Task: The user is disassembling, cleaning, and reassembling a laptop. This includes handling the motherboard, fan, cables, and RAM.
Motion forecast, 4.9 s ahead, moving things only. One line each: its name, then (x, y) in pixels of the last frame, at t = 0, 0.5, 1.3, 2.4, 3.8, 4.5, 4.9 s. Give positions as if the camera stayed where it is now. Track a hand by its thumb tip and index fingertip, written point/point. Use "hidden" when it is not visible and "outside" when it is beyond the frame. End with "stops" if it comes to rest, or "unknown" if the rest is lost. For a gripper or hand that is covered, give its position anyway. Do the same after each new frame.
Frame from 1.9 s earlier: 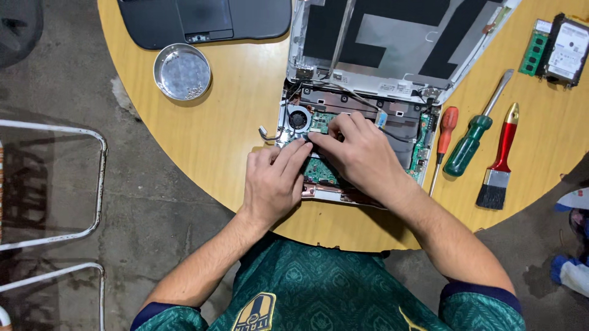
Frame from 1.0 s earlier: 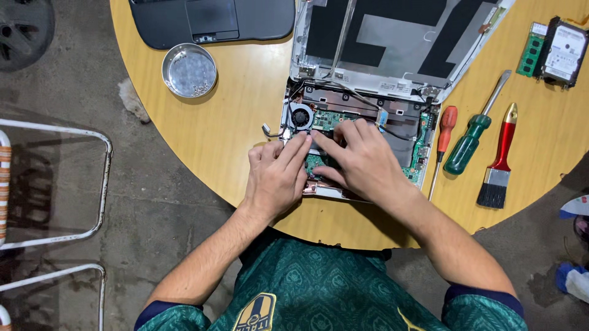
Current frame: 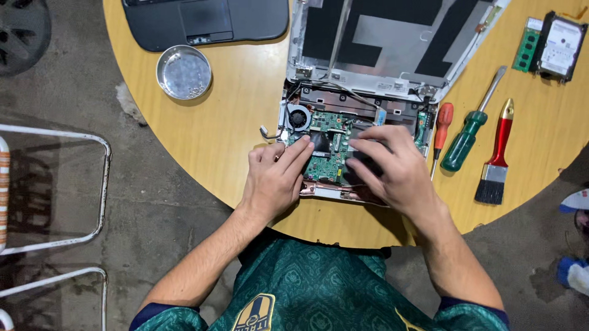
paintbrush with red handle: (498, 159) (498, 159) (498, 159) (509, 153) (504, 155) stops
left hand: (298, 167)/(312, 143) (301, 167)/(318, 144) (319, 174)/(335, 153) (370, 173)/(382, 168) (307, 29)/(311, 30) (300, 74)/(296, 79) (291, 43)/(289, 59)
right hand: (350, 160)/(348, 141) (329, 151)/(334, 143) (362, 169)/(365, 152) (513, 145)/(517, 162) (539, 158)/(530, 167) (523, 152)/(518, 164) (549, 157)/(538, 170)

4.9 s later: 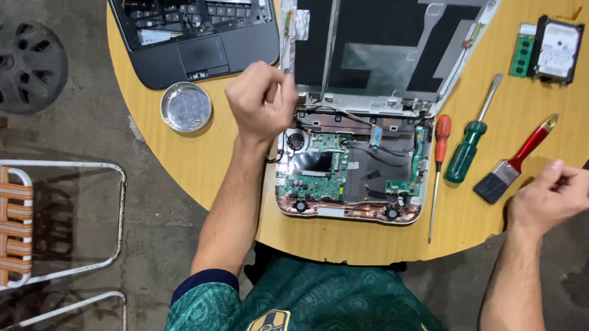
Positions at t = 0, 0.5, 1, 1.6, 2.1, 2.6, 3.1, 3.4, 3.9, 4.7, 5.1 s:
left hand: (286, 77)/(285, 92) (255, 61)/(254, 85) (254, 57)/(252, 84) stops
right hand: (562, 162)/(552, 175) (316, 147)/(310, 130) (304, 136)/(311, 133) (306, 135)/(315, 137) (307, 141)/(312, 142) (304, 142)/(313, 146) (301, 141)/(316, 144) (302, 141)/(317, 138) (304, 145)/(322, 138) (303, 163)/(300, 141) (289, 165)/(287, 139)

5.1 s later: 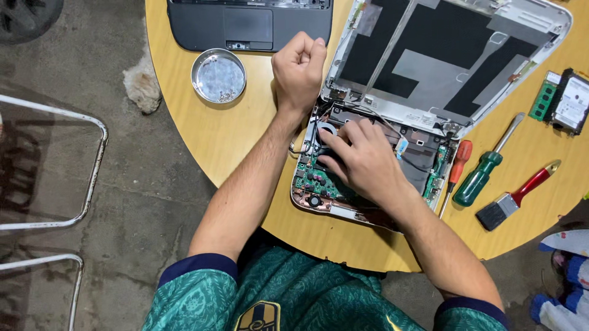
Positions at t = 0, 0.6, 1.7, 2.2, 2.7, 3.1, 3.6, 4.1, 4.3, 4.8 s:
thin black cable with white connector: (306, 149) (306, 149) (312, 151) (309, 148) (326, 133) (326, 131) (332, 141) (334, 141) (333, 143) (327, 135)
left hand: (319, 40)/(307, 66) (320, 39)/(308, 65) (305, 176)/(308, 170) (301, 168)/(299, 162) (327, 180)/(330, 172) (327, 215)/(337, 196) (341, 164)/(339, 131) (332, 141)/(331, 131) (337, 119)/(332, 108) (336, 106)/(328, 93)
right hand: (319, 158)/(324, 132) (328, 163)/(325, 132) (361, 201)/(361, 186) (315, 155)/(331, 143) (331, 146)/(333, 147) (335, 163)/(338, 156) (348, 172)/(345, 165) (355, 172)/(359, 170) (354, 172)/(360, 160) (339, 135)/(343, 105)

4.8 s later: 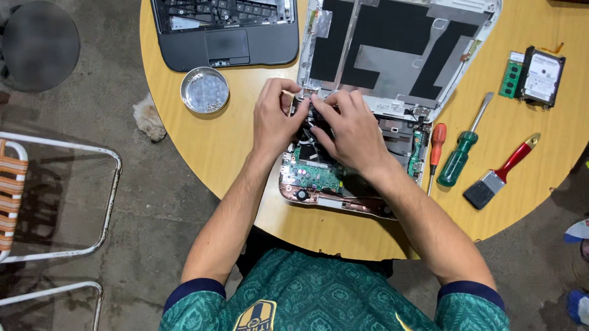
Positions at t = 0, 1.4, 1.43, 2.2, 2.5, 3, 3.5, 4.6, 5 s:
left hand: (307, 101)/(298, 90) (307, 107)/(297, 80) (306, 106)/(297, 80) (309, 104)/(309, 74) (307, 103)/(310, 75) (310, 100)/(310, 80) (307, 100)/(308, 80) (306, 97)/(304, 83) (308, 100)/(308, 79)
right hand: (315, 127)/(313, 99) (309, 124)/(308, 100) (309, 124)/(308, 100) (322, 111)/(311, 98) (321, 110)/(311, 99) (321, 141)/(334, 139) (333, 150)/(335, 139) (400, 179)/(397, 169) (349, 160)/(346, 148)

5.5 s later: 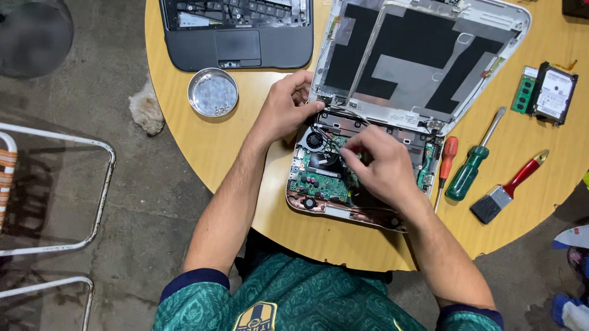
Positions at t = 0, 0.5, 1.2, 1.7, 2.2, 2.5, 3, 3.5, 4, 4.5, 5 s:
thin black cable with white connector: (327, 139) (317, 128) (322, 137) (325, 139) (322, 137) (322, 136) stops
right hand: (343, 151)/(347, 150) (300, 157)/(302, 151) (336, 156)/(334, 153) (335, 151)/(343, 152) (333, 150)/(333, 149) (332, 153)/(337, 148) (331, 147)/(329, 139) (331, 146)/(338, 136) (331, 146)/(331, 140) (329, 138)/(327, 129) (332, 140)/(336, 131)

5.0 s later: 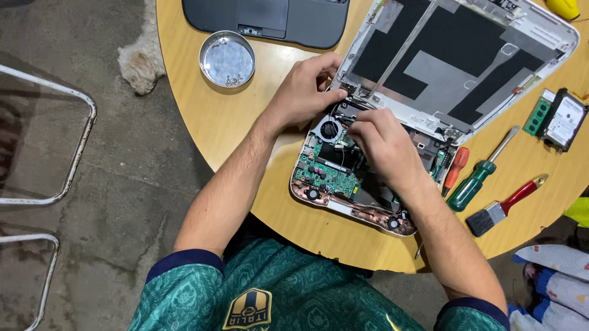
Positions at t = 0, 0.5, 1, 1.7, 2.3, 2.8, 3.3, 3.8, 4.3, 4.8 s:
right hand: (352, 131)/(357, 122) (359, 131)/(352, 131) (357, 133)/(349, 135) (356, 134)/(352, 132) (353, 134)/(350, 139) (338, 147)/(347, 142) (344, 139)/(353, 145) (345, 118)/(342, 119) (363, 150)/(366, 145) (346, 152)/(352, 150)

